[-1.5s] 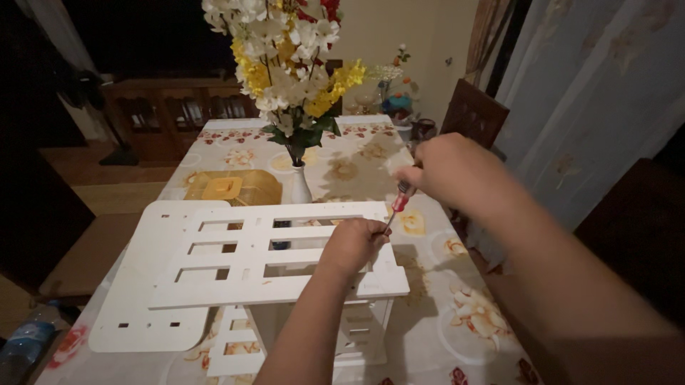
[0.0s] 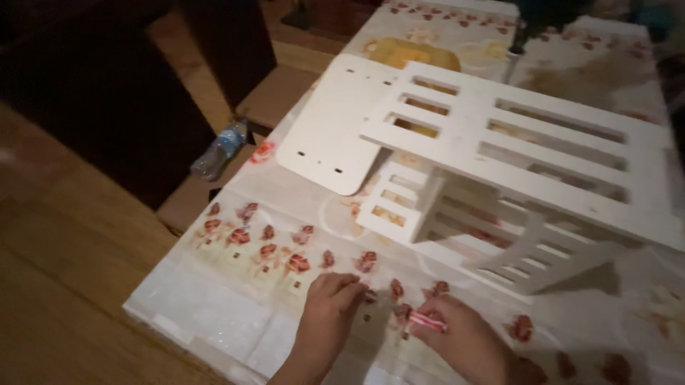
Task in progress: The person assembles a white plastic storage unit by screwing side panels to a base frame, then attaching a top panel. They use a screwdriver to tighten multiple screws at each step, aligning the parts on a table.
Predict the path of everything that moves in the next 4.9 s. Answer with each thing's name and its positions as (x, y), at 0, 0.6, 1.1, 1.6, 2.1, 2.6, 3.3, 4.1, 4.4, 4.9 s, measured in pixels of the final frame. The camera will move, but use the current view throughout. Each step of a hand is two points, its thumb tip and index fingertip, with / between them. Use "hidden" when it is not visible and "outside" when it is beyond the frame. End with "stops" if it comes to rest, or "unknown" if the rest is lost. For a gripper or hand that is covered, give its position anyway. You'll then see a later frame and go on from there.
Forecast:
screwdriver with stars-and-stripes handle: (417, 319) (320, 268) (317, 260) (320, 264) (433, 204) (622, 179) (591, 56) (563, 51) (555, 48) (527, 39)
left hand: (360, 299)/(362, 285) (260, 244)/(263, 238) (262, 242)/(266, 238) (264, 251)/(270, 232) (387, 169)/(386, 154) (494, 104)/(501, 96) (480, 124)/(491, 99) (477, 129)/(483, 97) (478, 126)/(484, 95) (491, 117)/(489, 108)
right hand: (413, 329)/(420, 312) (320, 278)/(325, 273) (313, 268)/(324, 262) (317, 274)/(325, 272) (429, 229)/(434, 220) (607, 207)/(616, 182) (644, 18)/outside (591, 20)/outside (577, 16)/outside (517, 10)/outside

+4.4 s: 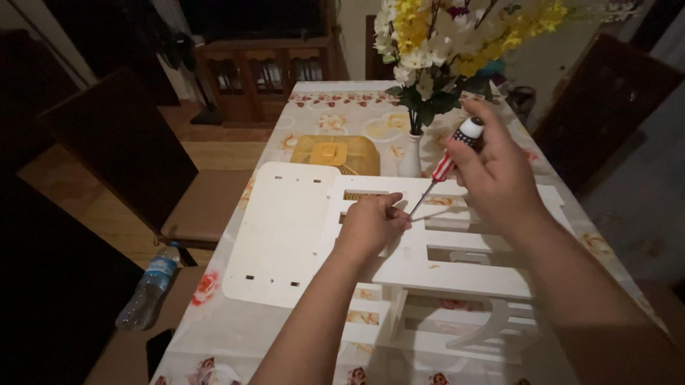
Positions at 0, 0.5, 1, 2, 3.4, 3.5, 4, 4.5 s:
screwdriver with stars-and-stripes handle: (443, 168) (419, 165) (426, 166) (430, 173) (426, 174) (427, 173) (428, 174) (431, 183)
left hand: (404, 225)/(399, 194) (413, 220)/(407, 209) (414, 219)/(413, 215) stops
right hand: (451, 145)/(459, 104) (403, 147)/(425, 131) (448, 144)/(419, 126) (432, 123)/(473, 133) (421, 123)/(464, 144) (418, 119)/(475, 146) (431, 144)/(459, 135) (437, 161)/(420, 124)

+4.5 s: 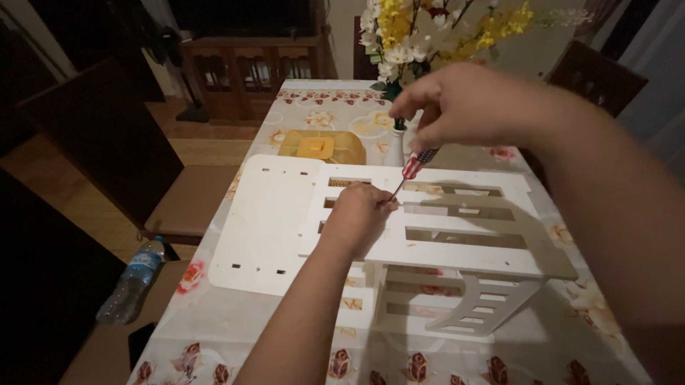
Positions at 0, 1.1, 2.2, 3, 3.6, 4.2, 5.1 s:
screwdriver with stars-and-stripes handle: (412, 168) (403, 157) (402, 155) (399, 159) (400, 161) (393, 154) (403, 157)
right hand: (418, 147)/(402, 113) (399, 106)/(438, 122) (426, 135)/(399, 112) (414, 129)/(391, 116) (378, 107)/(422, 132) (394, 136)/(414, 134) (395, 133)/(431, 130)

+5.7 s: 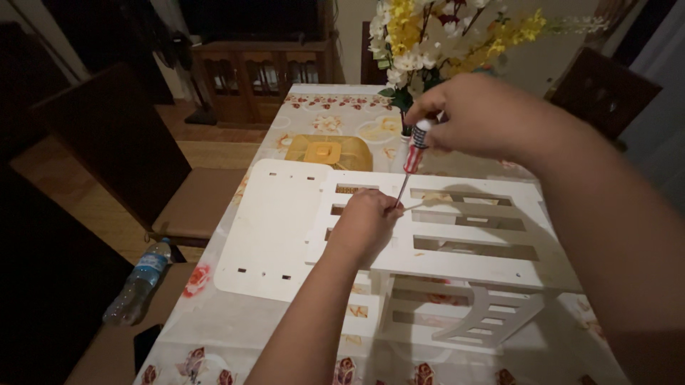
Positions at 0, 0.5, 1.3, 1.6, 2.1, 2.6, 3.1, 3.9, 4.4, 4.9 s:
screwdriver with stars-and-stripes handle: (412, 161) (423, 163) (423, 167) (421, 165) (426, 169) (426, 166) (421, 168) (426, 172) (418, 177) (422, 184)
right hand: (427, 148)/(404, 122) (422, 152)/(422, 128) (430, 164)/(421, 132) (426, 142)/(442, 133) (440, 166)/(424, 139) (430, 124)/(469, 146) (422, 142)/(444, 128) (426, 139)/(459, 148) (428, 173)/(415, 145) (425, 136)/(459, 165)

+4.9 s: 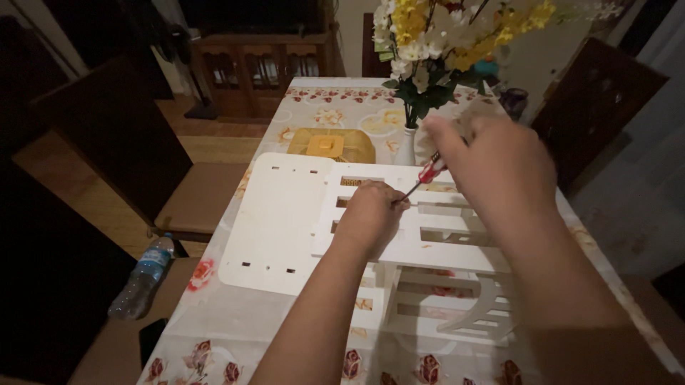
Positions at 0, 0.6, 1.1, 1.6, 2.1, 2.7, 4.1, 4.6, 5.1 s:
screwdriver with stars-and-stripes handle: (428, 173) (421, 172) (420, 171) (427, 168) (424, 174) (423, 177) (415, 185) (424, 182) (421, 184)
right hand: (432, 125)/(466, 154) (420, 144)/(457, 149) (424, 162)/(412, 144) (409, 137)/(426, 107) (420, 155)/(440, 142) (428, 170)/(418, 142) (430, 184)/(415, 163) (405, 178)/(416, 134) (418, 161)/(462, 177)

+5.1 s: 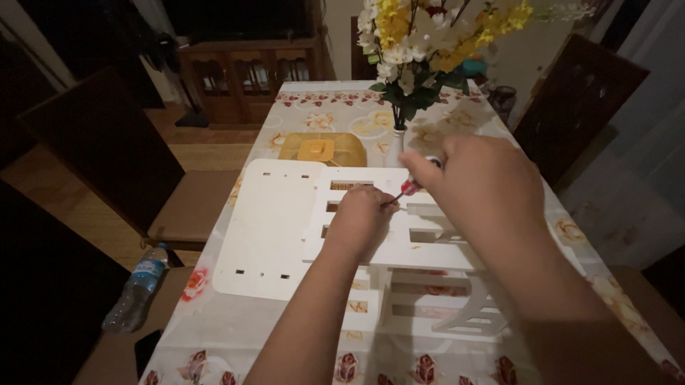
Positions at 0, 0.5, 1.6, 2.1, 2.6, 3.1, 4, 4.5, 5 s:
right hand: (406, 164)/(450, 178) (416, 179)/(399, 149) (417, 176)/(463, 195) (416, 172)/(448, 173) (419, 176)/(394, 148) (405, 168)/(459, 195) (408, 189)/(387, 151) (419, 155)/(472, 188) (414, 172)/(422, 155)

